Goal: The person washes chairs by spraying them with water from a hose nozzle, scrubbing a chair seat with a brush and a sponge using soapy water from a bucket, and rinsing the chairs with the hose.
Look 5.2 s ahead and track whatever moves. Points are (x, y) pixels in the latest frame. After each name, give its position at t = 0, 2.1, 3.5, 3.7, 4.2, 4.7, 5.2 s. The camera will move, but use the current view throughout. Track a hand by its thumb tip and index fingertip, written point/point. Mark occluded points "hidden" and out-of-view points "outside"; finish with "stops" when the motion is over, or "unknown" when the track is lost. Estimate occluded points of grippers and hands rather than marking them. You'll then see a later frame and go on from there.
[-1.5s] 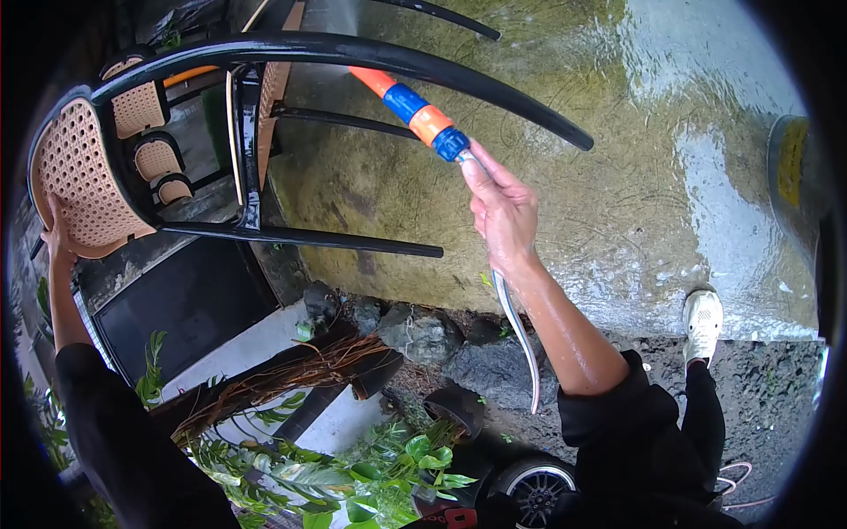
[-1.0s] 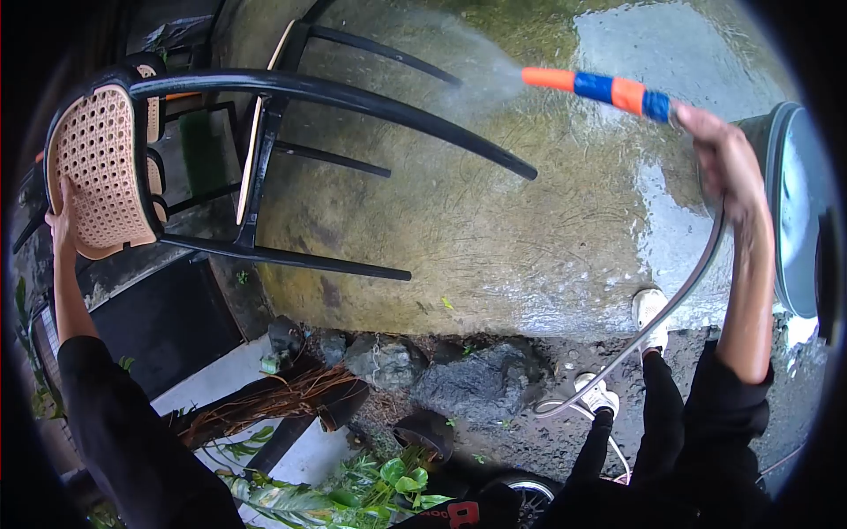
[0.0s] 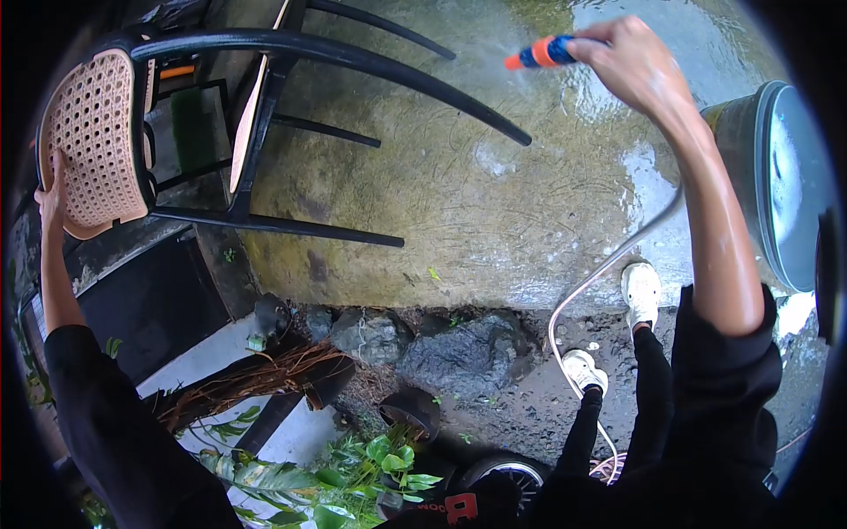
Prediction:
black chair with beige woven seat: (254, 106) (269, 117) (258, 91) stops
hose with orange and blue nozzle: (545, 53) (436, 198) (376, 159) (373, 150) (472, 71) (397, 24) (456, 47)
right hand: (573, 47)/(584, 37) (506, 248)/(511, 196) (406, 203)/(394, 172) (403, 176)/(393, 153) (503, 89)/(503, 68) (444, 47)/(444, 23) (485, 62)/(485, 46)

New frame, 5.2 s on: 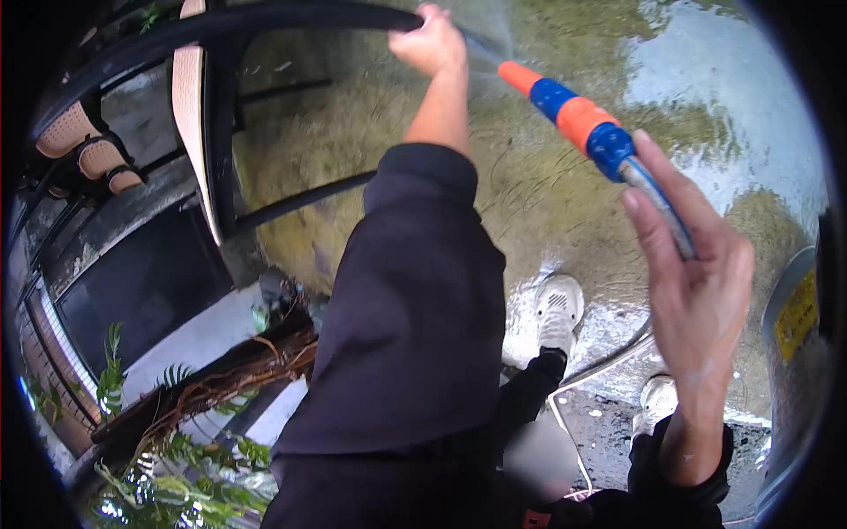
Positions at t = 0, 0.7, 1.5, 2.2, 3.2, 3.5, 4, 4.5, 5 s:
black chair with beige woven seat: (205, 106) (205, 106) (205, 106) (230, 40) (184, 108) (262, 69) stops
hose with orange and blue nozzle: (569, 112) hidden (59, 386) hidden hidden hidden (49, 396) (130, 321) (166, 301)
left hand: (425, 3)/(420, 10) (209, 159)/(239, 148) (91, 428)/(108, 443) unknown

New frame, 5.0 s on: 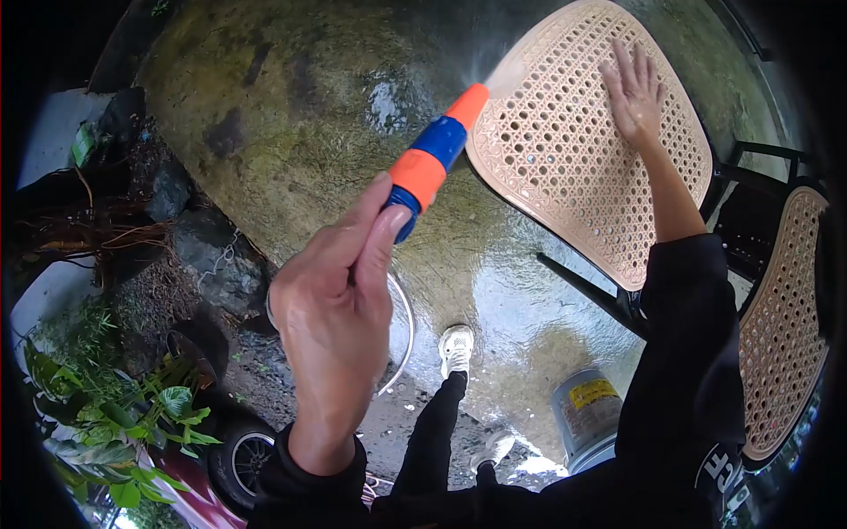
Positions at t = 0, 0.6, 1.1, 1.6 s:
hose with orange and blue nozzle: (430, 156) (541, 328) hidden outside
left hand: (384, 215)/(369, 182) (491, 416)/(484, 346) unknown
right hand: (602, 71)/(616, 40) (578, 195)/(605, 159) outside outside

